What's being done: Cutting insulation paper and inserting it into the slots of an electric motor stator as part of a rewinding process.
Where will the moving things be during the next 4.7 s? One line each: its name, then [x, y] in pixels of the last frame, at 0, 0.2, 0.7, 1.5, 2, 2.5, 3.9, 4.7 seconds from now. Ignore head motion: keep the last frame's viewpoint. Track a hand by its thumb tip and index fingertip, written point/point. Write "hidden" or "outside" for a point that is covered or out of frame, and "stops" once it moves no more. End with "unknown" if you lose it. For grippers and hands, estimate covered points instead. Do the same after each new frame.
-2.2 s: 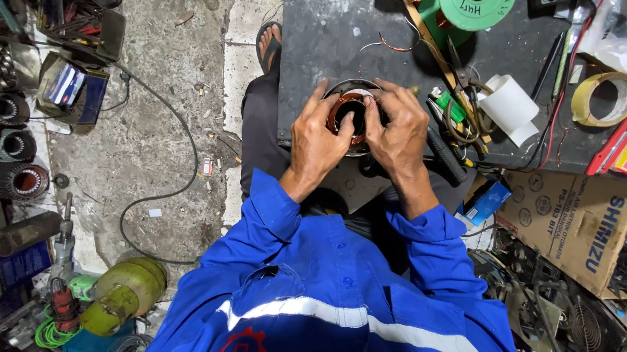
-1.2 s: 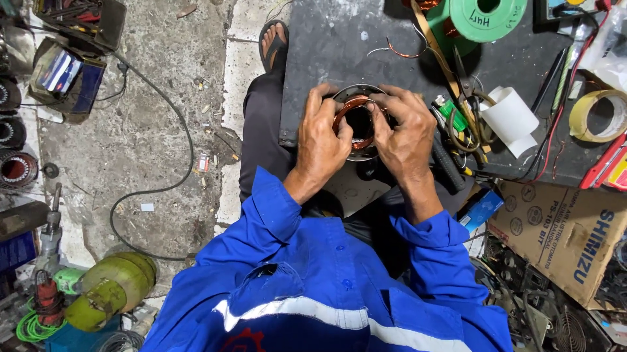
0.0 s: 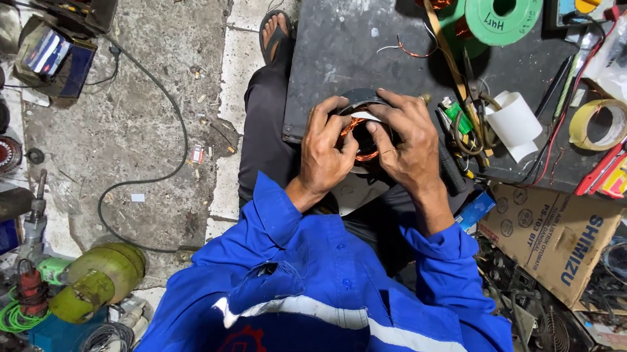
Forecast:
small white insulation paper strip: [365, 116] [364, 116] [365, 116] [364, 118] [360, 120] [362, 132] [361, 127] [360, 102]
right hand: [369, 123]/[368, 107] [367, 127]/[371, 109] [379, 118]/[375, 112] [378, 120]/[373, 114] [377, 121]/[368, 119] [373, 128]/[367, 131] [369, 129]/[364, 124] [366, 110]/[362, 98]

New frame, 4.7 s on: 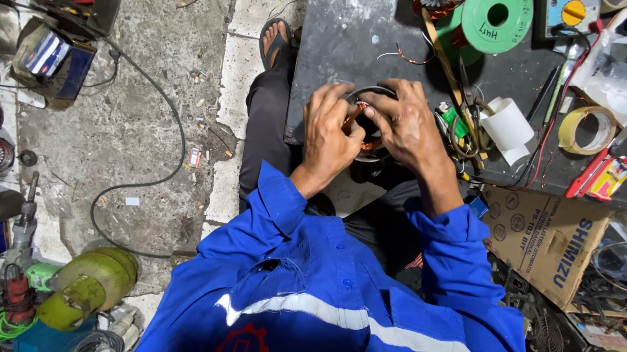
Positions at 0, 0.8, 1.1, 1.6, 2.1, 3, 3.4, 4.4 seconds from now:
small white insulation paper strip: [362, 104] [377, 110] [382, 108] [385, 105] [390, 105] [391, 109] [394, 109] [396, 111]
left hand: [352, 124]/[355, 115] [356, 118]/[353, 111] [354, 120]/[352, 111] [372, 110]/[382, 92] [377, 99]/[380, 93] [374, 103]/[374, 102] [376, 101]/[375, 96] [381, 136]/[379, 119]
right hand: [368, 111]/[364, 99] [388, 116]/[391, 112] [372, 123]/[398, 115] [390, 114]/[394, 106] [403, 113]/[411, 108] [404, 117]/[403, 113] [408, 108]/[409, 105] [406, 111]/[410, 109]

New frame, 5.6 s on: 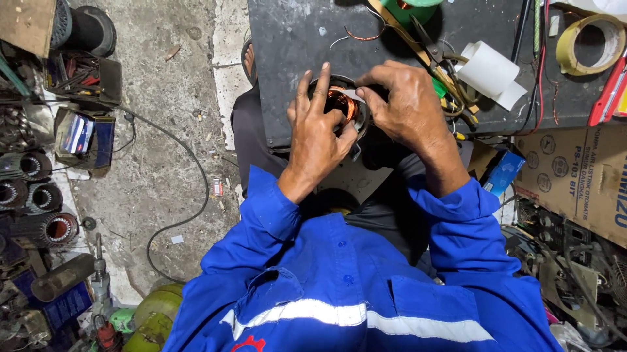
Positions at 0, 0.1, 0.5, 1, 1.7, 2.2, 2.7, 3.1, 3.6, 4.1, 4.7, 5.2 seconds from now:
left hand: [351, 125]/[337, 132] [351, 125]/[337, 132] [348, 124]/[336, 132] [349, 124]/[338, 130] [354, 121]/[340, 126] [347, 117]/[337, 126] [345, 116]/[337, 126] [347, 119]/[338, 130] [340, 133]/[335, 130] [334, 95]/[338, 83] [333, 90]/[335, 85] [336, 89]/[337, 86]
right hand: [358, 90]/[360, 85] [359, 91]/[360, 88] [357, 96]/[356, 96] [355, 97]/[354, 93] [356, 96]/[354, 90] [355, 96]/[352, 90] [352, 98]/[358, 97] [356, 102]/[357, 101] [354, 106]/[353, 102] [355, 105]/[361, 112] [352, 106]/[356, 115] [349, 100]/[356, 108]

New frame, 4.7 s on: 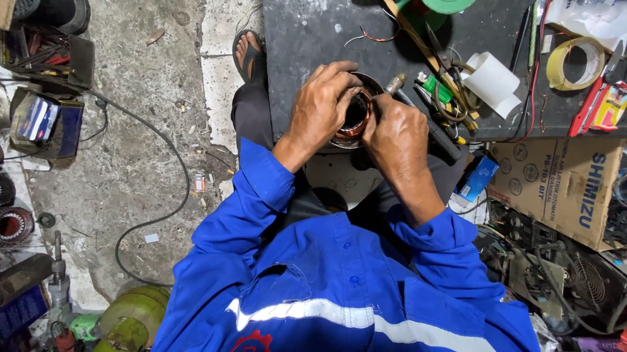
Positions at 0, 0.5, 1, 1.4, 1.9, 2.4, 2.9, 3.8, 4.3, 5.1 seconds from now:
left hand: [355, 88]/[357, 83] [359, 87]/[359, 84] [356, 86]/[356, 84] [351, 86]/[351, 83] [339, 86]/[341, 91] [340, 84]/[342, 90] [338, 89]/[352, 85] [350, 102]/[356, 80] [339, 105]/[358, 81] [336, 107]/[356, 81]
right hand: [375, 105]/[376, 115] [373, 99]/[376, 107] [379, 101]/[378, 100] [381, 102]/[375, 91] [383, 107]/[369, 87] [379, 111]/[366, 85] [383, 111]/[369, 82] [404, 107]/[393, 95] [390, 115]/[375, 96] [387, 113]/[372, 98]

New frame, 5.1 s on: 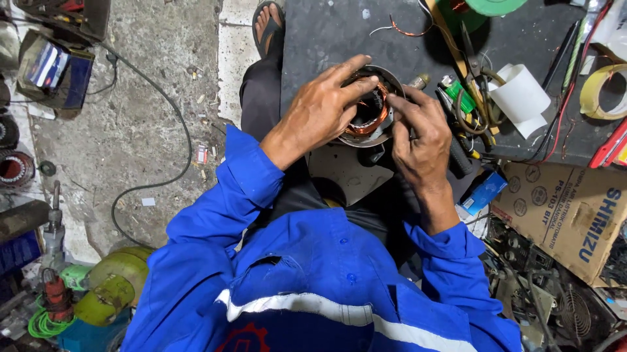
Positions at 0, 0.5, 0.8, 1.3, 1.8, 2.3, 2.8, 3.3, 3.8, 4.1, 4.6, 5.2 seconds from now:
left hand: [348, 101]/[374, 76] [383, 130]/[372, 129] [385, 129]/[377, 129] [372, 128]/[362, 132] [367, 130]/[368, 124] [377, 131]/[380, 126] [368, 159]/[359, 125] [365, 154]/[362, 132] [350, 146]/[344, 122] [349, 114]/[344, 96] [344, 103]/[345, 89] [347, 100]/[349, 89]
right hand: [401, 116]/[388, 97] [410, 117]/[404, 99] [401, 112]/[402, 103] [391, 113]/[394, 125] [394, 107]/[386, 116] [401, 126]/[402, 123] [379, 125]/[384, 127] [379, 135]/[371, 124] [372, 124]/[376, 123] [357, 109]/[364, 87] [407, 83]/[409, 72] [363, 82]/[368, 84]

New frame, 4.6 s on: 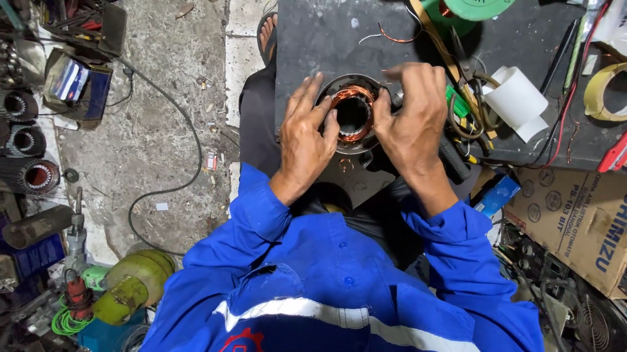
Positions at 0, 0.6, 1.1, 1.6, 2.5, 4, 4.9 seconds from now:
left hand: [330, 111]/[332, 97] [332, 108]/[334, 98] [329, 107]/[336, 93] [315, 112]/[327, 102] [332, 132]/[325, 101] [330, 113]/[333, 95] [308, 86]/[323, 66]
right hand: [387, 90]/[388, 80] [344, 91]/[350, 92] [350, 85]/[348, 86] [334, 129]/[345, 117] [328, 106]/[340, 110] [338, 85]/[337, 91] [412, 138]/[415, 107]

